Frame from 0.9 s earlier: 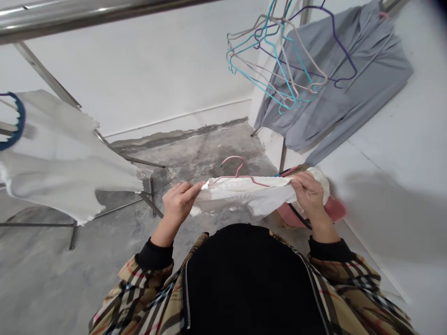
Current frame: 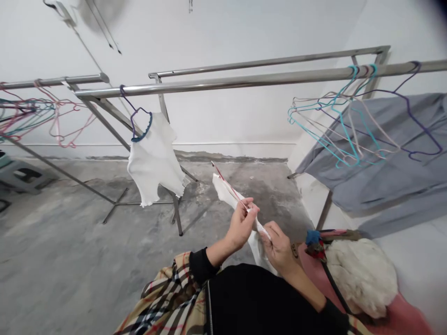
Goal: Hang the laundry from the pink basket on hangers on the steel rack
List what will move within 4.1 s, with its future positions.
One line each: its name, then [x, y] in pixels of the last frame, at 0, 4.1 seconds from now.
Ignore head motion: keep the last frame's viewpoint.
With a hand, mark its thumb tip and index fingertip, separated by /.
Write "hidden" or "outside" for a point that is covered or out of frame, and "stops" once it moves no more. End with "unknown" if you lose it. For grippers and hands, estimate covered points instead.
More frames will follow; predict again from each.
white sleeveless top: [246, 221] [184, 152]
pink wire hanger: [234, 194] [173, 108]
crumpled white garment: [360, 274] [326, 202]
left hand: [257, 207]/[253, 199] [260, 168]/[259, 167]
right hand: [261, 235]/[256, 234] [414, 265]/[398, 268]

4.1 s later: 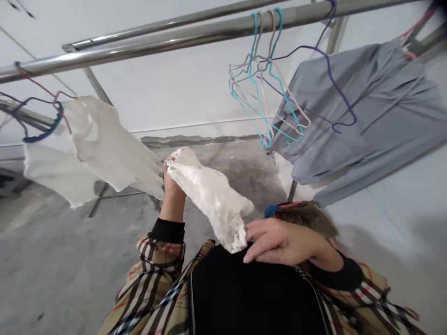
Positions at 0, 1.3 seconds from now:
crumpled white garment: [211, 197] [208, 212]
left hand: [176, 160]/[179, 159] [195, 207]/[192, 203]
right hand: [262, 255]/[248, 259] [195, 195]/[200, 203]

